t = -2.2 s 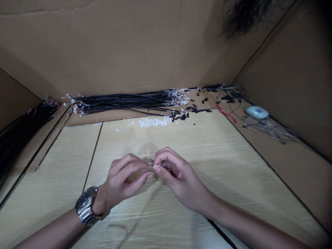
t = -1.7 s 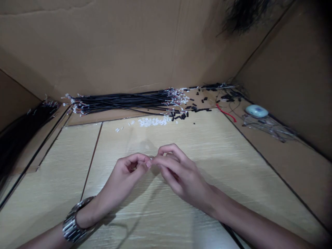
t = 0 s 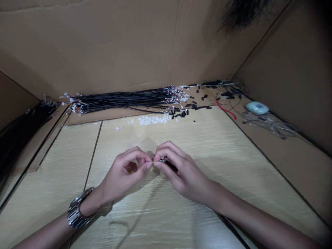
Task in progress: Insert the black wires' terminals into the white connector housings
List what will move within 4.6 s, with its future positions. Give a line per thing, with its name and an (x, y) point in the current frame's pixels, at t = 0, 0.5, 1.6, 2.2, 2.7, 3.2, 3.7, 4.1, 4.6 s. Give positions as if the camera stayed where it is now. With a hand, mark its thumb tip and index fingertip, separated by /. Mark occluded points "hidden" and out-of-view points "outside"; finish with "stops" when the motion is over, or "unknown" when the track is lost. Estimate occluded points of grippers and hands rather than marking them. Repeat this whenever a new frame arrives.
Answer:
black cable with colored wire ends: (218, 214) (207, 198) (193, 205) (184, 203) (185, 205) (180, 214) (178, 208) (184, 209) (173, 211)
small white connector housing: (151, 163) (150, 170) (149, 169) (150, 168) (150, 174) (143, 186) (145, 177) (148, 176) (143, 170)
left hand: (151, 162)/(152, 165) (149, 169)/(149, 171) (151, 170)/(151, 180) (151, 169)/(153, 184) (146, 173)/(153, 173) (145, 181)/(151, 180) (145, 174)/(146, 177) (149, 177)/(145, 184) (146, 167)/(138, 176)
right hand: (157, 163)/(155, 165) (151, 175)/(155, 176) (158, 170)/(159, 176) (158, 170)/(162, 177) (152, 173)/(159, 178) (153, 192)/(155, 189) (151, 180)/(150, 174) (159, 179)/(154, 177) (158, 179)/(156, 181)

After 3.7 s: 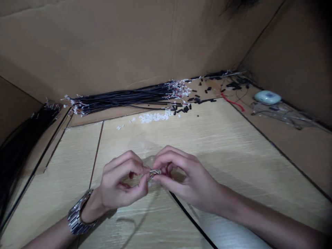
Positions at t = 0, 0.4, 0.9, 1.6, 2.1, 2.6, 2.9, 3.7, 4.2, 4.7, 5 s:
black cable with colored wire ends: (183, 208) (189, 209) (177, 211) (174, 211) (175, 210) (173, 211) (175, 209) (182, 224) (180, 220) (174, 211) (175, 212)
small white connector housing: (148, 176) (150, 174) (145, 169) (148, 173) (150, 175) (149, 173) (148, 169) (153, 182) (152, 188) (154, 188) (155, 187)
left hand: (147, 173)/(148, 176) (152, 176)/(147, 184) (148, 165)/(140, 175) (153, 170)/(144, 181) (149, 171)/(144, 181) (147, 170)/(145, 177) (145, 167)/(143, 165) (151, 178)/(152, 191) (150, 186)/(148, 202) (150, 186)/(154, 198) (151, 185)/(155, 196)
right hand: (154, 179)/(153, 173) (162, 178)/(157, 176) (161, 178)/(159, 180) (163, 180)/(152, 184) (153, 174)/(162, 175) (152, 172)/(153, 177) (154, 167)/(155, 173) (167, 192)/(162, 197) (173, 201)/(165, 209) (168, 188)/(168, 200) (170, 189)/(173, 200)

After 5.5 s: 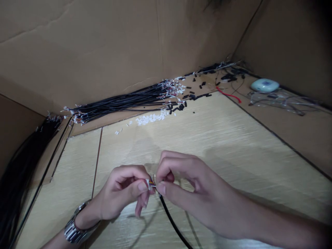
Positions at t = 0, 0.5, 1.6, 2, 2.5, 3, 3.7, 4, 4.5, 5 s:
black cable with colored wire ends: (168, 213) (168, 210) (173, 187) (181, 196) (174, 187) (173, 187) (174, 191) (174, 192) (185, 218) (182, 213)
small white connector housing: (148, 185) (148, 182) (153, 188) (153, 195) (152, 195) (155, 197) (156, 200) (155, 200) (153, 197) (151, 178)
left hand: (146, 184)/(151, 193) (146, 182)/(153, 189) (154, 188)/(163, 195) (152, 196)/(160, 204) (153, 195)/(158, 205) (155, 197)/(161, 212) (157, 200)/(163, 207) (155, 202)/(161, 204) (146, 197)/(156, 192) (144, 179)/(156, 179)
right hand: (158, 184)/(165, 197) (160, 178)/(165, 192) (169, 184)/(170, 198) (172, 190)/(171, 205) (161, 191)/(165, 207) (163, 188)/(164, 204) (165, 191)/(168, 201) (163, 192)/(168, 202) (160, 187)/(159, 195) (155, 172)/(155, 179)

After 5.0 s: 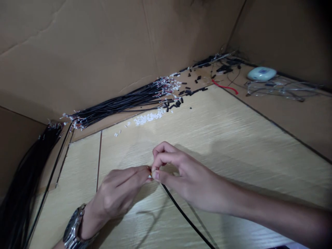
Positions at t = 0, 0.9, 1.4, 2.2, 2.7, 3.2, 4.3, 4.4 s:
black cable with colored wire ends: (180, 210) (179, 208) (173, 201) (168, 198) (176, 200) (201, 205) (197, 200) (196, 199)
small white connector housing: (149, 177) (146, 170) (145, 166) (147, 166) (147, 166) (148, 160) stops
left hand: (142, 179)/(154, 177) (147, 169)/(149, 186) (146, 168)/(148, 178) (146, 167)/(149, 166) (143, 169)/(148, 166) (144, 165)/(147, 164) (143, 159)/(149, 165) (147, 162)/(151, 163)
right hand: (153, 171)/(153, 178) (157, 171)/(152, 175) (154, 165)/(150, 169) (149, 165)/(150, 170) (151, 163)/(153, 169) (156, 157)/(147, 153) (154, 159)/(151, 162) (153, 159)/(152, 163)

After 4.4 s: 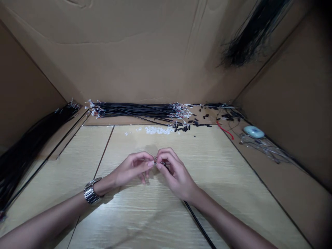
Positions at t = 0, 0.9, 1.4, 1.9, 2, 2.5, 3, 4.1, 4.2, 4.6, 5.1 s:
black cable with colored wire ends: (187, 204) (178, 201) (178, 204) (179, 205) (179, 205) (179, 205) (178, 204) (176, 200) (175, 198) (173, 195) (170, 194)
small white connector housing: (155, 163) (153, 167) (155, 171) (155, 171) (155, 171) (154, 170) (155, 169) (155, 165) stops
left hand: (154, 163)/(155, 166) (153, 167)/(154, 171) (156, 170)/(154, 175) (154, 170)/(154, 174) (153, 170)/(154, 174) (154, 169)/(155, 173) (154, 169)/(156, 171) (156, 164)/(156, 168) (156, 164)/(156, 167) (155, 164)/(154, 169) (155, 164)/(154, 170)
right hand: (159, 163)/(157, 165) (157, 171)/(157, 174) (160, 173)/(158, 177) (160, 172)/(159, 176) (159, 172)/(159, 176) (159, 170)/(160, 175) (160, 168)/(159, 173) (157, 166)/(156, 163) (157, 164)/(156, 164) (156, 162)/(158, 165) (154, 166)/(158, 171)

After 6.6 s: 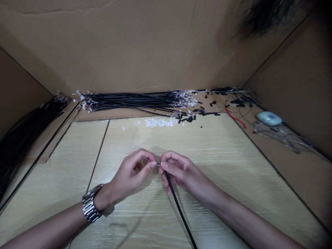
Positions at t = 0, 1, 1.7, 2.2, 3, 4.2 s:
black cable with colored wire ends: (177, 203) (181, 208) (182, 208) (184, 210) (183, 212) (176, 212)
small white connector housing: (157, 164) (157, 168) (157, 165) (159, 159) (157, 177) (153, 177)
left hand: (155, 164)/(155, 164) (153, 169)/(157, 168) (154, 176)/(156, 175) (157, 170)/(155, 177) (159, 178)/(157, 182) (155, 177)/(153, 179)
right hand: (160, 162)/(161, 167) (156, 170)/(159, 172) (159, 169)/(160, 176) (162, 174)/(160, 173) (158, 172)/(160, 178) (161, 179)/(160, 188)

